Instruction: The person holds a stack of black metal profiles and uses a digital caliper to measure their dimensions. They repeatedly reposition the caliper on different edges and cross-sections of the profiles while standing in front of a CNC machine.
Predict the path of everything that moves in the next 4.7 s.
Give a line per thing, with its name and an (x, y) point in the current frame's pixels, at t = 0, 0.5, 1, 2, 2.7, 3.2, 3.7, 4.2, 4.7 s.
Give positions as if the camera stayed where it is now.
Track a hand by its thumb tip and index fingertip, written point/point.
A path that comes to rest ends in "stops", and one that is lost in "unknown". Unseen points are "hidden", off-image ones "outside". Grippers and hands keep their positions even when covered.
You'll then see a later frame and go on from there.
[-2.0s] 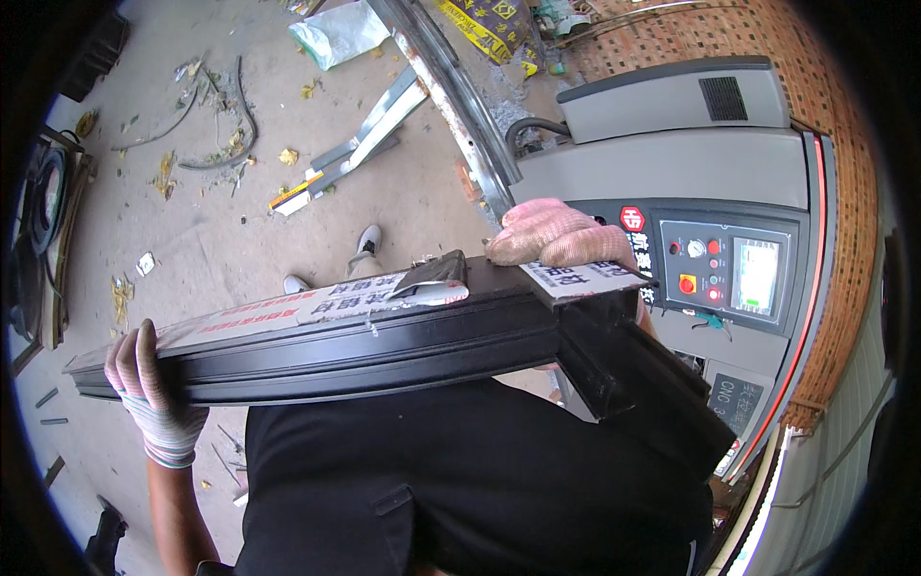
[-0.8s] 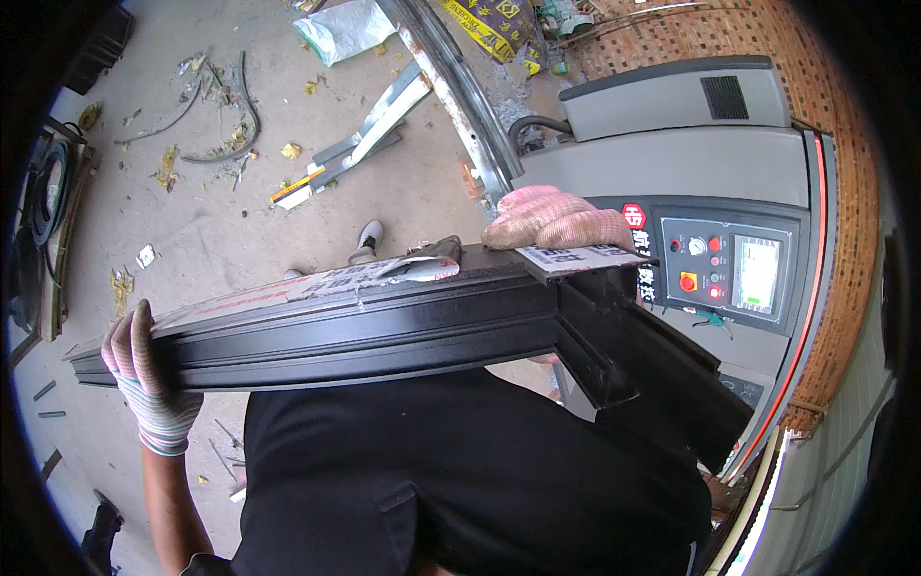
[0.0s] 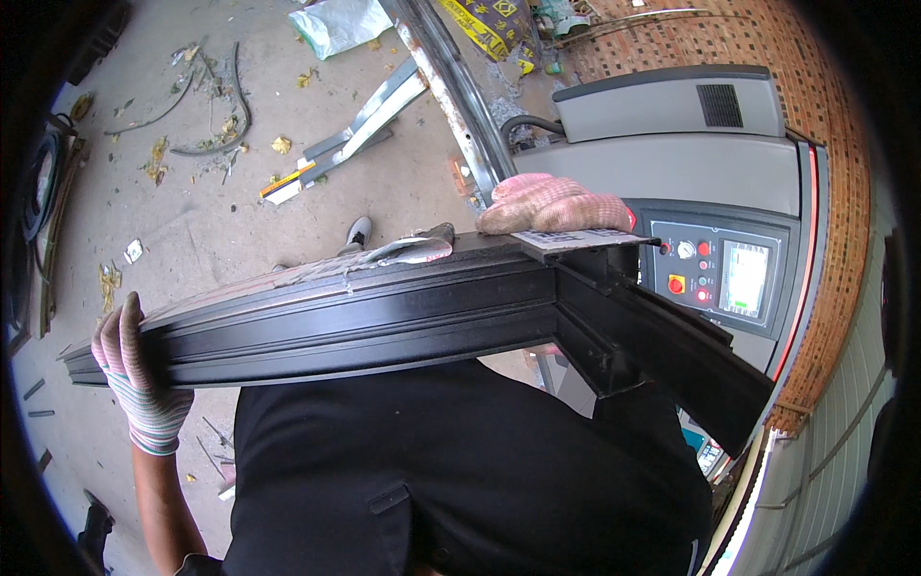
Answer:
long black aluminum profile: (319, 323) (315, 326) (315, 329) (335, 267) (300, 234) (256, 202) (282, 216) (322, 260) (318, 321)
short black profile piece: (607, 300) (606, 304) (607, 312) (566, 169) (522, 93) (413, 13) (439, 43) (613, 160) (623, 311)
left hand: (167, 350)/(132, 291) (163, 343)/(121, 293) (167, 343)/(114, 298) (199, 374)/(176, 273) (214, 415)/(198, 307) (225, 415)/(208, 335) (218, 411)/(195, 307) (173, 373)/(121, 281) (148, 371)/(115, 299)
right hand: (586, 296)/(530, 245) (552, 299)/(521, 244) (558, 295)/(524, 255) (580, 220)/(571, 127) (510, 20)/(431, 22) outside outside (549, 289)/(575, 91) (562, 313)/(542, 228)

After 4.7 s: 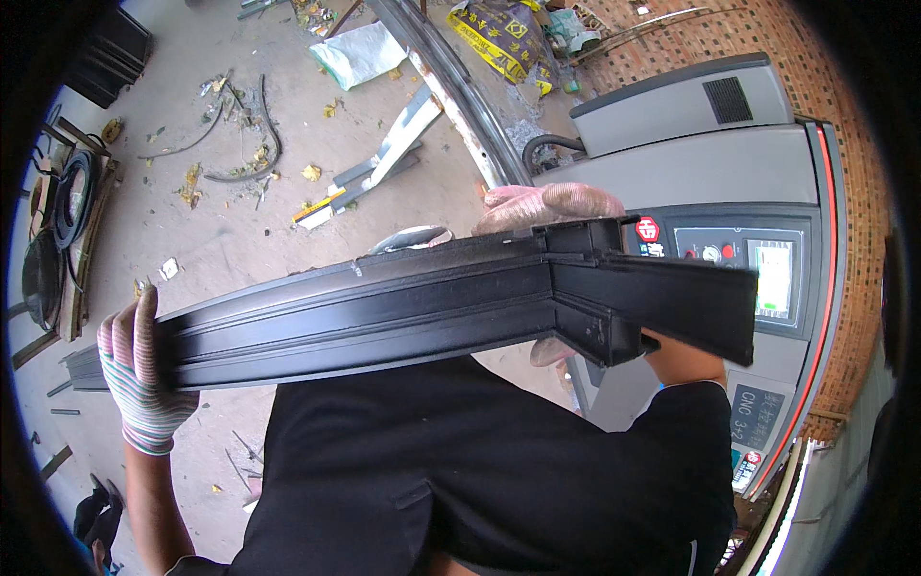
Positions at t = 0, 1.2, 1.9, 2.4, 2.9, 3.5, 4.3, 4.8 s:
long black aluminum profile: (331, 320) (303, 345) (295, 330) (293, 336) (306, 330) (412, 264) (520, 290) (566, 261)
short black profile piece: (612, 288) (537, 325) (471, 347) (345, 402) (515, 399) (634, 370) (626, 459) (621, 460)
left hand: (172, 356)/(147, 283) (173, 360)/(135, 306) (175, 350)/(147, 301) (187, 355)/(153, 306) (197, 358)/(174, 301) (357, 328)/(366, 270) (474, 350)/(492, 312) (537, 305)/(536, 289)
right hand: (549, 296)/(520, 212) (527, 370)/(525, 292) (512, 352)/(509, 275) (512, 351)/(498, 273) (502, 365)/(489, 257) (595, 358)/(603, 332) (617, 451)/(606, 463) (615, 461)/(617, 473)

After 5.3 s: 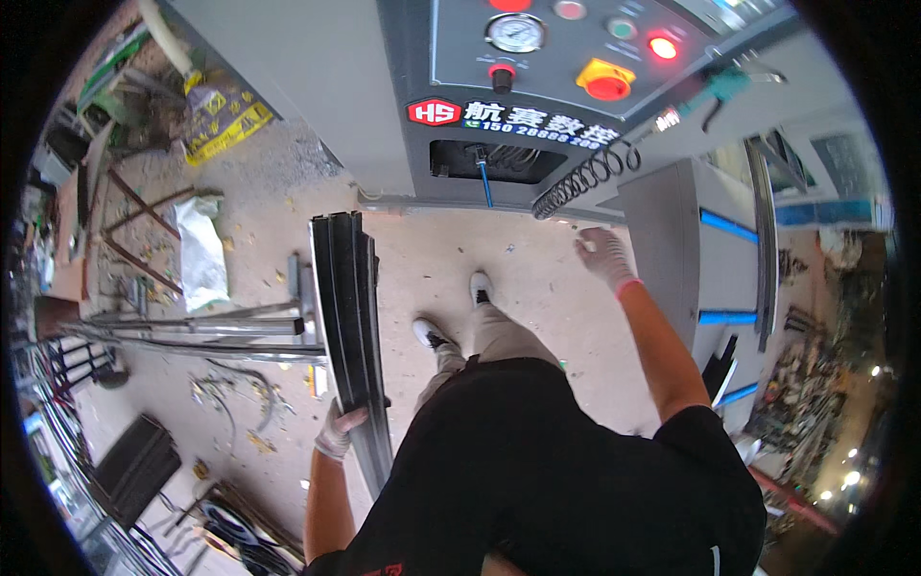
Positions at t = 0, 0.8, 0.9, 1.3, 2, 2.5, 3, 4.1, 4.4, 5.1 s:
long black aluminum profile: (353, 346) (432, 386) (428, 384) (400, 384) (338, 381) (362, 370) (375, 359) (404, 363) (413, 364) (419, 378)
digital caliper: (485, 179) (493, 186) (497, 188) (483, 187) (443, 207) (735, 283) (737, 382) (688, 410) (686, 423) (682, 449)
left hand: (365, 414)/(371, 377) (454, 455)/(450, 442) (452, 458)/(448, 446) (429, 461)/(429, 436) (331, 452)/(381, 417) (344, 448)/(364, 424) (368, 447)/(339, 391) (359, 427)/(314, 386) (362, 427)/(316, 386) (361, 434)/(317, 393)
right hand: (577, 245)/(583, 237) (490, 178)/(497, 174) (491, 177)/(498, 173) (494, 200)/(500, 194) (496, 188)/(435, 193) (867, 226)/(767, 115) unknown

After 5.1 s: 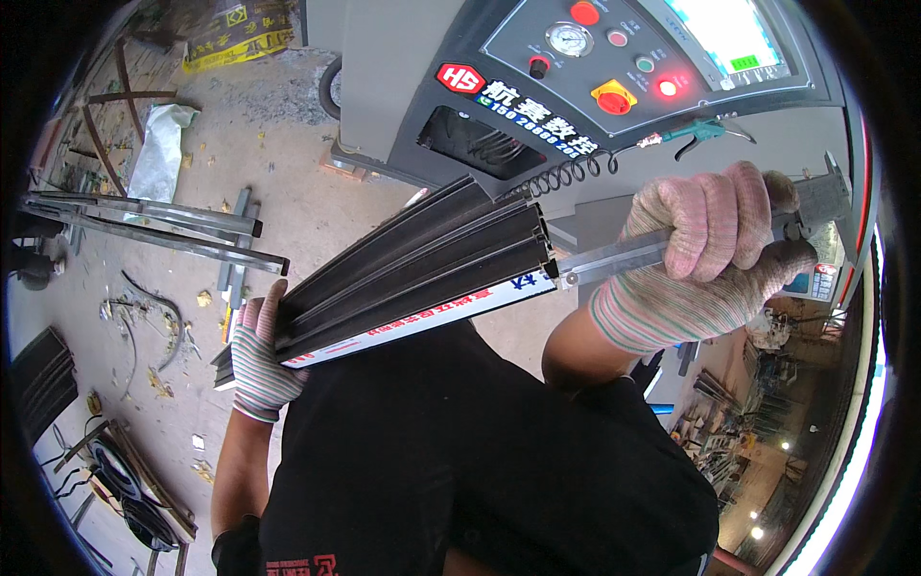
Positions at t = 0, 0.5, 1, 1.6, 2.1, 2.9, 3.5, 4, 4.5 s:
long black aluminum profile: (391, 288) (389, 291) (393, 289) (398, 298) (390, 300) (340, 251) (305, 250) (297, 249) (297, 230)
digital caliper: (712, 233) (712, 235) (715, 241) (721, 273) (717, 283) (705, 73) outside hidden hidden
left hand: (309, 342)/(279, 278) (306, 351)/(276, 284) (312, 348)/(278, 282) (319, 344)/(281, 280) (314, 345)/(277, 284) (307, 334)/(287, 279) (313, 334)/(294, 263) (321, 307)/(300, 232) (313, 294)/(295, 230)
right hand: (821, 268)/(793, 212) (820, 269)/(794, 214) (824, 282)/(793, 222) (823, 308)/(796, 259) (819, 326)/(801, 267) (805, 68)/outside unknown

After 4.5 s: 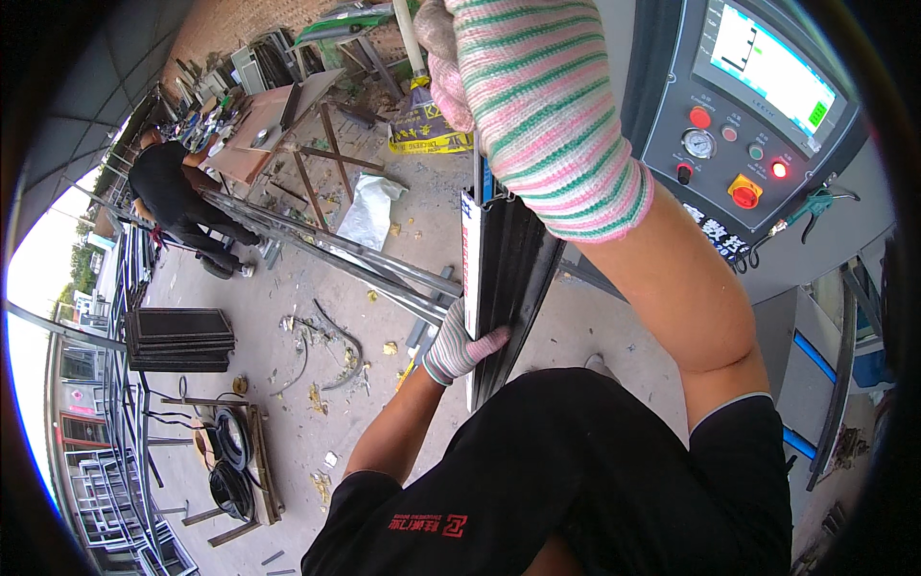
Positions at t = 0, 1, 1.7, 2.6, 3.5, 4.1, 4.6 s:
long black aluminum profile: (504, 288) (498, 264) (452, 233) (457, 231) (466, 230) stops
digital caliper: (482, 166) (444, 126) outside (434, 21) (453, 36) (457, 38) (464, 44)
left hand: (507, 333)/(501, 290) (510, 316)/(500, 258) (481, 302)/(490, 235) (487, 313)/(495, 239) (491, 305)/(495, 234) stops

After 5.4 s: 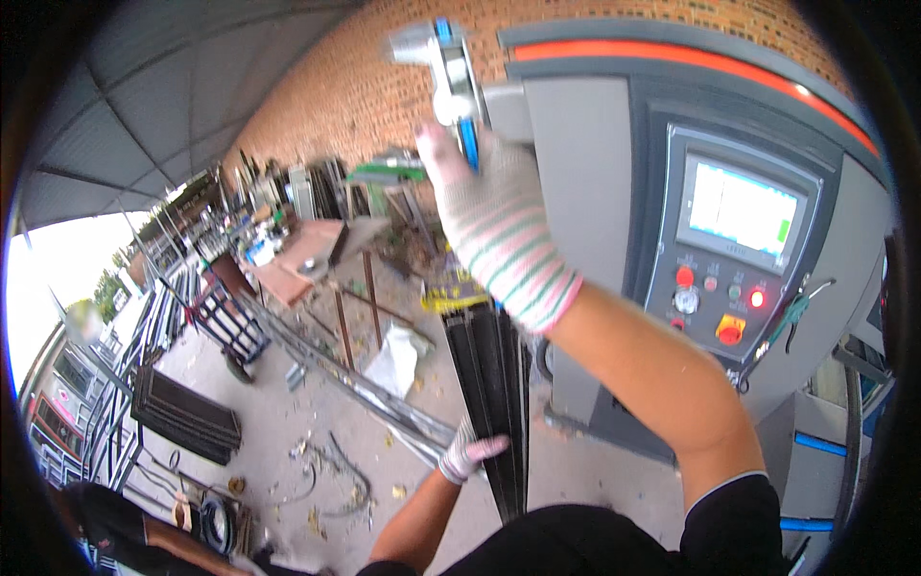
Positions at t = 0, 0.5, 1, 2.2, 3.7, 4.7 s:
digital caliper: (465, 122) (462, 148) (449, 157) (496, 299) (500, 308) (500, 312)
right hand: (423, 130)/(443, 165) (421, 156)/(436, 183) (407, 165)/(424, 197) (426, 126)/(438, 190) (420, 130)/(437, 197) (422, 133)/(435, 195)

